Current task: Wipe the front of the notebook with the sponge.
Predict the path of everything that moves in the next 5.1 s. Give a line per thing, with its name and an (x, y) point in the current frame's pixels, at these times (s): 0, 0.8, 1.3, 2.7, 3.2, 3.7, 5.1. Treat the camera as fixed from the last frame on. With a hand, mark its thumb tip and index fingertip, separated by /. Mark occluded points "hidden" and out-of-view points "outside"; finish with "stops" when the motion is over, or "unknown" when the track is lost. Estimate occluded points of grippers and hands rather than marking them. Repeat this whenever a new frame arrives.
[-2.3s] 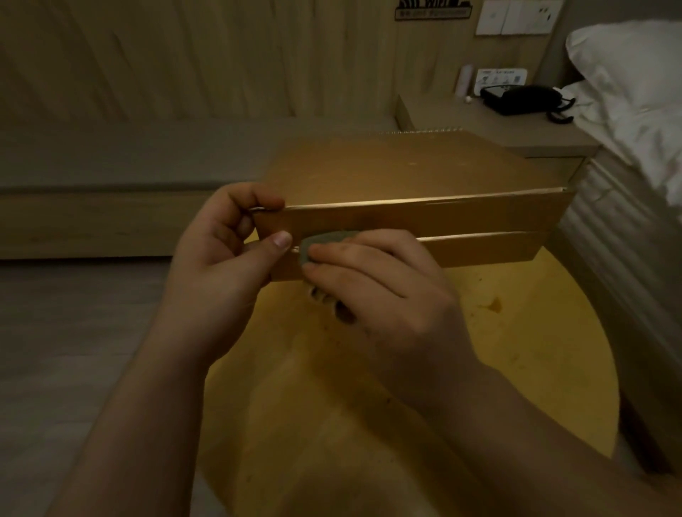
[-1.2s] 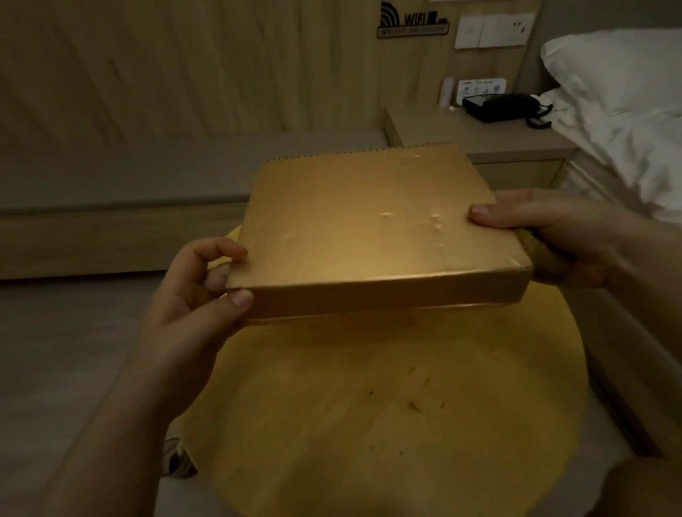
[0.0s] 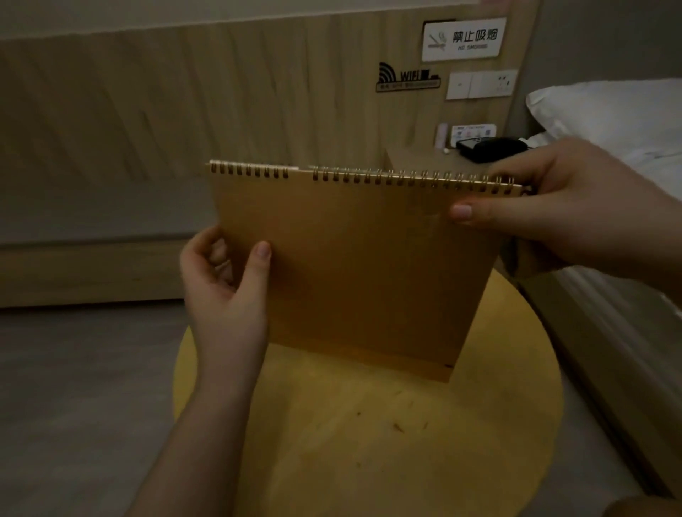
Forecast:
red and gold spiral calendar notebook: (362, 267) (308, 252) (349, 275) (343, 280) (375, 289) (333, 282) (343, 284)
tan and green sponge cloth: (527, 259) (485, 274) (469, 241) (456, 342) (280, 384) (440, 350) (434, 376)
left hand: (259, 246)/(221, 226) (266, 263)/(262, 231) (264, 279)/(271, 256) (264, 289)/(277, 266) (291, 296)/(304, 276) (253, 292)/(267, 268) (263, 291)/(277, 271)
right hand: (462, 213)/(454, 223) (483, 195)/(443, 231) (457, 244)/(453, 210) (470, 364)/(446, 343) (284, 406)/(274, 398) (455, 372)/(435, 351) (452, 411)/(432, 394)

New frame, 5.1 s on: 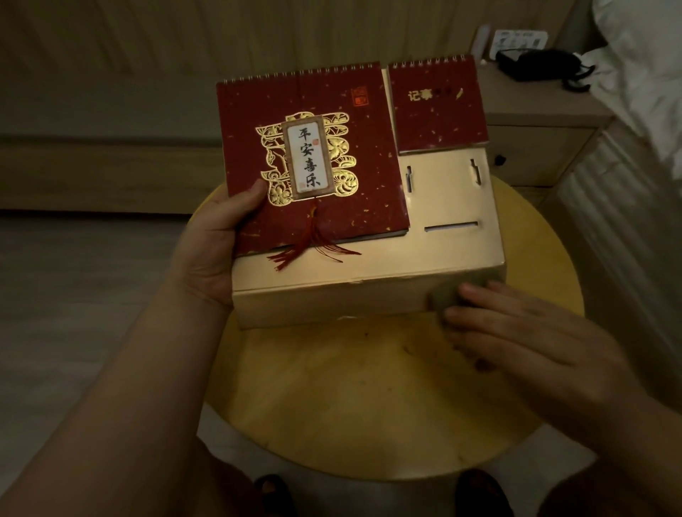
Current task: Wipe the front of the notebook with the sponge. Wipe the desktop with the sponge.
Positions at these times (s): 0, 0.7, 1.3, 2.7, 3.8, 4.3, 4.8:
red and gold spiral calendar notebook: (362, 192) (381, 205) (373, 206) (509, 102) (473, 146) stops
tan and green sponge cloth: (460, 301) (294, 303) (568, 237) (643, 199) (551, 223) (571, 272) (482, 244)
left hand: (267, 191)/(283, 169) (293, 200)/(305, 179) (281, 195)/(300, 172) (402, 69)/(367, 55) (378, 153)/(389, 118) (405, 154)/(394, 119) (517, 249)/(475, 207)
right hand: (476, 338)/(456, 320) (301, 332)/(286, 322) (567, 234)/(547, 216) (628, 128)/(619, 121) (538, 181)/(532, 175) (557, 228)/(535, 237) (497, 233)/(491, 212)

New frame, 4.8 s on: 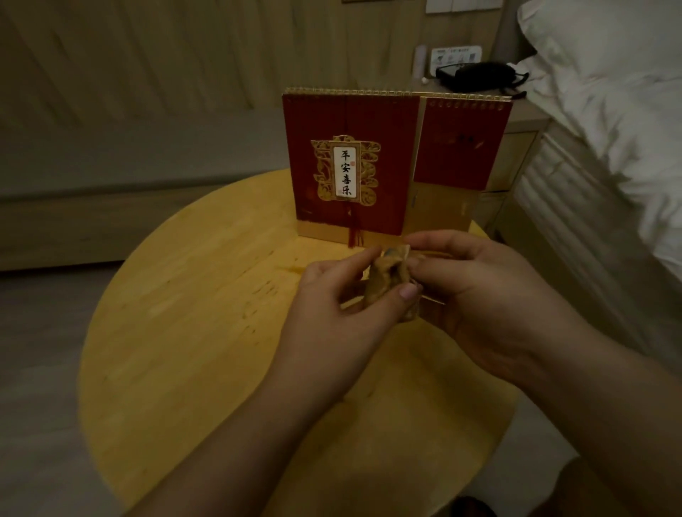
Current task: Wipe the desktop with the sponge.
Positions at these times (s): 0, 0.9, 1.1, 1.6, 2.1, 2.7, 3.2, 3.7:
tan and green sponge cloth: (391, 279) (391, 285) (386, 282) (271, 257) (288, 392) (252, 286) (150, 276) (157, 299)
left hand: (415, 285)/(382, 240) (364, 262)/(359, 236) (279, 312)/(282, 278) (205, 383)/(188, 324) (202, 393)/(194, 329) (175, 324)/(184, 310) (133, 261)/(135, 260) (142, 281)/(134, 274)
right hand: (408, 264)/(399, 243) (414, 294)/(394, 270) (385, 312)/(366, 273) (256, 282)/(249, 254) (270, 449)/(272, 414) (230, 275)/(243, 264) (161, 266)/(160, 265) (170, 269)/(183, 265)

